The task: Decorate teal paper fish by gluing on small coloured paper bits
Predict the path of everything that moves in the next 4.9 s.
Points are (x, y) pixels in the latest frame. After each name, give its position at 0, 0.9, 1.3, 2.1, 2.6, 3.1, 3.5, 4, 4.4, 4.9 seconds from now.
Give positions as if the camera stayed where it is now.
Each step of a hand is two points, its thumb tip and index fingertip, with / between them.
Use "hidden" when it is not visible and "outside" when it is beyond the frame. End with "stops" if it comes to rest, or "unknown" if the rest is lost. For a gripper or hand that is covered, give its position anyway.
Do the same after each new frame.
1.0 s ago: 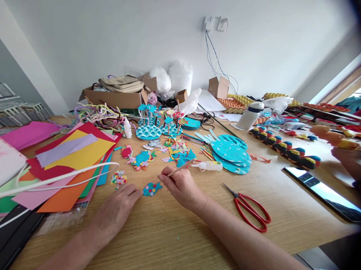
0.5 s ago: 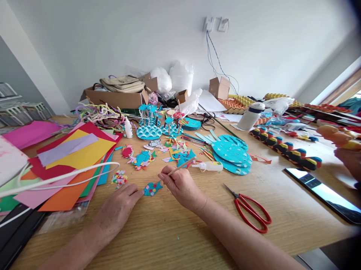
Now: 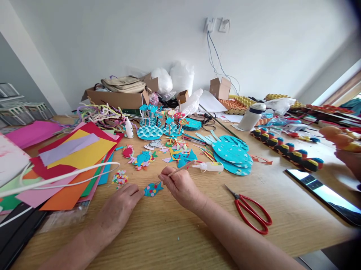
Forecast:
wooden stick: (178, 170) (188, 169) (181, 181) (175, 163) stops
left hand: (133, 197)/(144, 200) (134, 193)/(145, 194) (133, 182)/(136, 179) (134, 180)/(141, 183) (134, 181)/(142, 182) (143, 193)/(144, 191) (142, 192)/(145, 190) (143, 190)/(147, 189) (143, 189)/(148, 191) (147, 193)/(152, 183)
right hand: (160, 177)/(163, 185) (165, 172)/(166, 181) (169, 169)/(163, 171) (163, 188)/(158, 186) (163, 189)/(159, 186) (162, 188)/(159, 186) (164, 189)/(159, 186) (165, 189)/(160, 187) (165, 189)/(160, 188) (168, 190)/(162, 188)

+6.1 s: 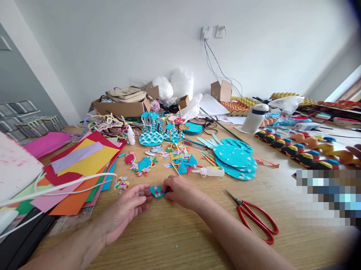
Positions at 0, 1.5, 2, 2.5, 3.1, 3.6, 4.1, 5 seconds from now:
teal paper fish with coloured dots: (157, 192) (155, 182) (114, 151) (101, 157) stops
plain teal paper fish: (144, 164) (144, 164) (144, 164) (144, 164) (144, 164) (144, 164) (142, 164) (146, 153)
left hand: (149, 195)/(152, 187) (144, 185)/(142, 185) (152, 204)/(160, 206) (154, 205)/(161, 206) (148, 197)/(156, 200) (157, 211)/(166, 214) (158, 204)/(166, 212) (150, 185)/(152, 185)
right hand: (168, 196)/(164, 194) (168, 180)/(167, 183) (127, 150)/(127, 153) (107, 152)/(110, 149) (160, 155)/(158, 155) (148, 164)/(144, 162) (148, 164)/(143, 161) (154, 156)/(153, 155)

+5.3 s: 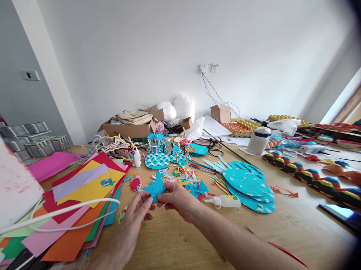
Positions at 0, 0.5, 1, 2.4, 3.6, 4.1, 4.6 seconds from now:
wooden stick: hidden hidden hidden (196, 214) (195, 219) (191, 218) (186, 216)
plain teal paper fish: (155, 188) (159, 203) (166, 226) (168, 233) (164, 233) stops
left hand: (153, 198)/(154, 196) (157, 206)/(154, 207) (151, 216)/(154, 214) (149, 237)/(163, 241) (121, 204)/(129, 196) (119, 224)/(129, 228) (114, 224)/(124, 230)
right hand: (156, 199)/(155, 196) (166, 197)/(168, 199) (177, 222)/(173, 221) (194, 208)/(194, 212) (195, 210)/(189, 210) (168, 223)/(167, 226) (137, 215)/(131, 217)

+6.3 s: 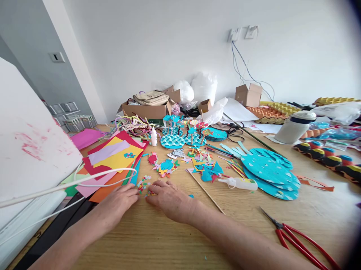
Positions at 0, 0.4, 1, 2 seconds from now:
left hand: (132, 201)/(143, 203) (130, 199)/(142, 195) (133, 195)/(144, 195) (134, 192)/(146, 192)
right hand: (155, 201)/(149, 201) (154, 185)/(147, 186) (154, 182)/(148, 184) (198, 192)/(199, 198)

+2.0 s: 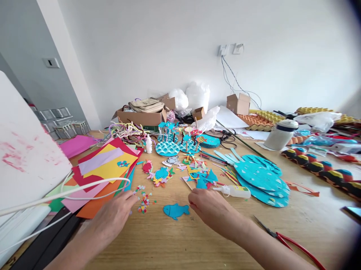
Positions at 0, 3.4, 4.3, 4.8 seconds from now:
red-handled scissors: (288, 249) (288, 249) (284, 246) (278, 234)
left hand: (126, 205)/(140, 204) (173, 223)/(195, 224) (172, 175)/(174, 167) (166, 166)/(167, 164)
right hand: (193, 202)/(194, 208) (215, 262)/(223, 269) (289, 247)/(288, 253) (282, 241)/(276, 227)

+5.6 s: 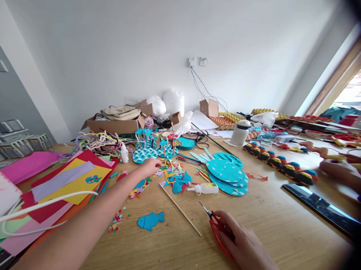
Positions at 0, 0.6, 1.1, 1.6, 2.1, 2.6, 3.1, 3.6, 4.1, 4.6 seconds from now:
red-handled scissors: (217, 225) (216, 222) (216, 220) (217, 223) (218, 223) (223, 222) (230, 223) stops

